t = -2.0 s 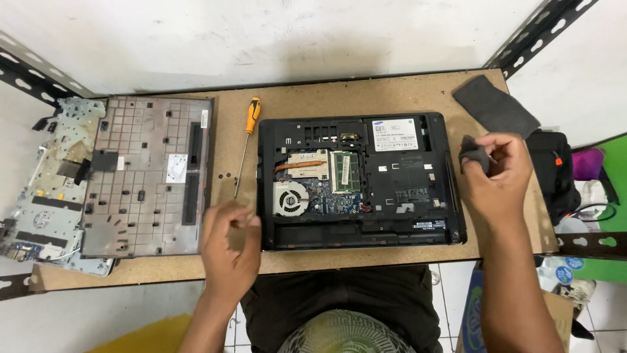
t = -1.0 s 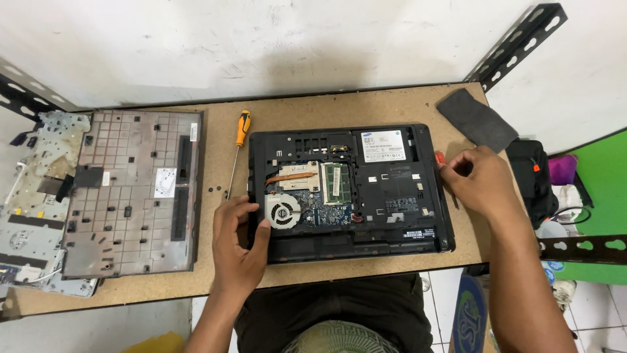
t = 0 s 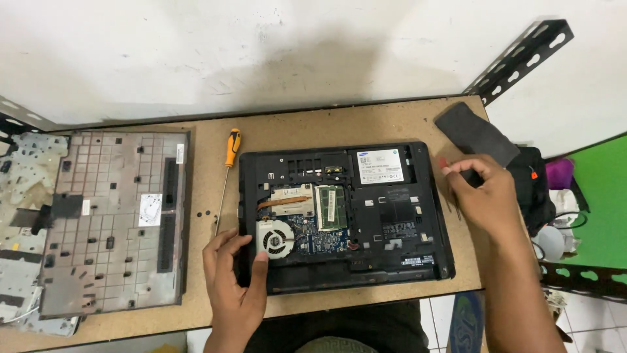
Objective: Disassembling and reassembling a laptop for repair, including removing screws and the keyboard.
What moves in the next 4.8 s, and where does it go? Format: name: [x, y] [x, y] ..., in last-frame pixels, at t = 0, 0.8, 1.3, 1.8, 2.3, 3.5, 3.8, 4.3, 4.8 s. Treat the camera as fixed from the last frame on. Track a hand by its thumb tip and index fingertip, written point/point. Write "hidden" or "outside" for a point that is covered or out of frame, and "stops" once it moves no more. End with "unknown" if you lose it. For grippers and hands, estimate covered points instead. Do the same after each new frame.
small red screwdriver: [447, 172] [472, 158] [496, 167] [423, 154] [374, 163] [417, 155] [429, 172] [429, 196] [421, 194]
curved dark gray foam piece: [472, 177] [455, 212] [471, 213] [488, 221] stops
left hand: [260, 256]/[250, 237] [264, 255]/[250, 233] [265, 256]/[251, 232] [264, 256]/[249, 232] [264, 255]/[249, 230] [243, 255]/[236, 238] [246, 261]/[240, 240] [265, 215]/[259, 191] [276, 191]/[269, 172]
right hand: [449, 171]/[449, 174] [476, 153]/[475, 142] [502, 157]/[504, 138] [414, 161]/[408, 157] [364, 169]/[363, 163] [410, 154]/[425, 128] [424, 173]/[430, 153] [424, 197]/[429, 177] [414, 198]/[421, 177]

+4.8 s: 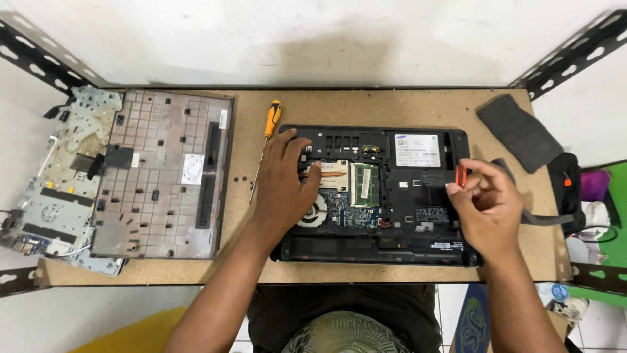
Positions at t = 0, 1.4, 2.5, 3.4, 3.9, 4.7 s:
small red screwdriver: [460, 180] [409, 143] [392, 146] [395, 149] [392, 150] [390, 142]
left hand: [315, 164]/[310, 145] [318, 149]/[317, 133] [320, 153]/[316, 135] [362, 155]/[369, 144] [389, 148]/[388, 158] [394, 154]/[392, 157]
right hand: [452, 184]/[462, 163] [401, 143]/[408, 122] [386, 151]/[391, 154] [400, 144]/[402, 144] [394, 148]/[390, 149] [383, 144]/[380, 143]

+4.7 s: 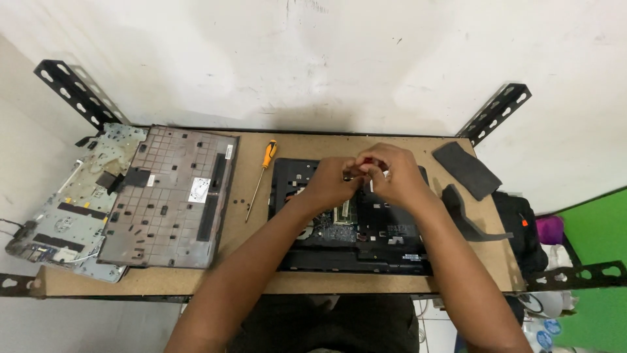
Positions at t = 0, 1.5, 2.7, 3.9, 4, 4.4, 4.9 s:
small red screwdriver: [364, 165] [368, 164] [372, 164] [372, 164] [373, 163] [378, 164] [372, 166]
right hand: [359, 166]/[357, 165] [365, 161]/[365, 154] [365, 164]/[372, 155] [368, 171]/[375, 154] [366, 171]/[373, 157] stops

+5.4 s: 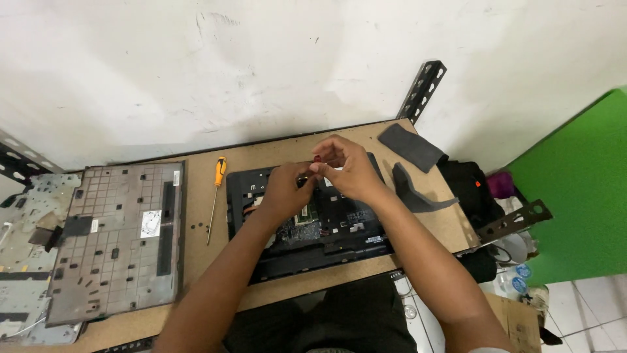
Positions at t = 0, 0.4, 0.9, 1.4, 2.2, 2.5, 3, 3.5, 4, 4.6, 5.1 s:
laptop bottom cover panel: [118, 238] [118, 238] [118, 238] [118, 238] [130, 241] [135, 184] [313, 208] [316, 214] [316, 209] [313, 205] [315, 202]
small red screwdriver: [316, 162] [321, 170] [328, 167] [366, 162] [355, 163] [361, 161] [401, 187] [395, 197] [396, 202] [398, 204] [393, 208]
left hand: [319, 178]/[322, 176] [312, 187]/[314, 184] [311, 179]/[314, 174] [142, 236]/[120, 220] [83, 264]/[49, 245] [97, 240]/[91, 245] [293, 245]/[295, 250] [304, 258]/[301, 239] [302, 268]/[283, 226] [297, 255]/[284, 222] [287, 248]/[280, 222]
right hand: [310, 167]/[314, 152] [323, 161]/[316, 153] [331, 164]/[331, 152] [355, 160]/[352, 149] [352, 153]/[351, 150] [363, 152]/[359, 146] [399, 159]/[385, 155] [379, 213]/[381, 192] [376, 214]/[383, 193] [378, 218]/[383, 193] [379, 222]/[378, 199]

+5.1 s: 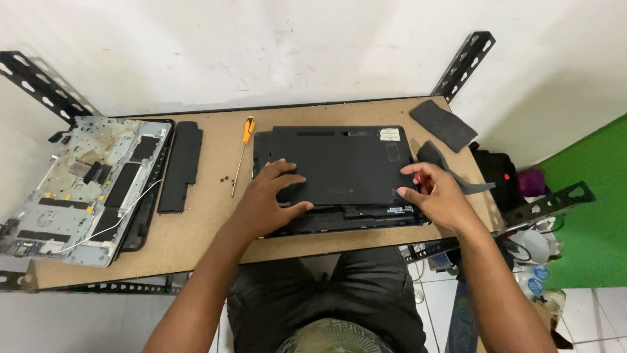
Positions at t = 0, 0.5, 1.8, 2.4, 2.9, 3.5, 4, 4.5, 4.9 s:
left hand: [309, 207]/[304, 182] [303, 203]/[298, 187] [271, 208]/[284, 186] [268, 207]/[278, 197] [271, 210]/[281, 197] [273, 209]/[283, 196] [281, 201]/[275, 193] [294, 216]/[287, 185] [294, 213]/[286, 187]
right hand: [403, 193]/[405, 171] [403, 190]/[403, 170] [408, 198]/[402, 174] [407, 192]/[401, 171] [406, 198]/[405, 172] [406, 197]/[403, 171] [405, 191]/[412, 169] [395, 212]/[398, 166] [395, 206]/[396, 177]

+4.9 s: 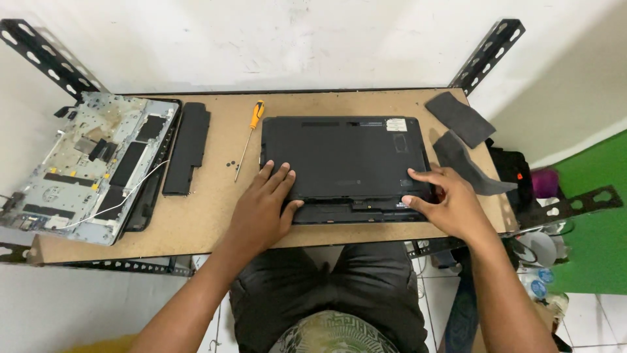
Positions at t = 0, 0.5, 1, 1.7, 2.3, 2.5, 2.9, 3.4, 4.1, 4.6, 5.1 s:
black laptop: [346, 170] [346, 170] [346, 170] [346, 170] [346, 169] [344, 172] [347, 216] [363, 244] [514, 263] [563, 275] hidden
laptop bottom cover panel: [345, 157] [346, 156] [350, 156] [350, 156] [349, 157] [347, 159] [353, 200] [370, 227] [519, 243] [572, 259] hidden
small red screwdriver: hidden hidden [258, 182] [232, 175] [211, 170] stops
left hand: [301, 202]/[295, 174] [295, 204]/[283, 178] [275, 183]/[274, 180] [219, 159]/[219, 154] [293, 205]/[264, 169] [281, 212]/[264, 175] [257, 243]/[257, 205] [256, 248]/[238, 203] [361, 234]/[370, 203] [487, 270]/[494, 231] [598, 324]/outside
right hand: [407, 200]/[409, 170] [424, 192]/[426, 166] [271, 202]/[267, 153] [381, 170]/[387, 153] [413, 170]/[427, 174] [415, 176]/[427, 179] [436, 233]/[436, 239] [444, 262]/[442, 233] outside unknown

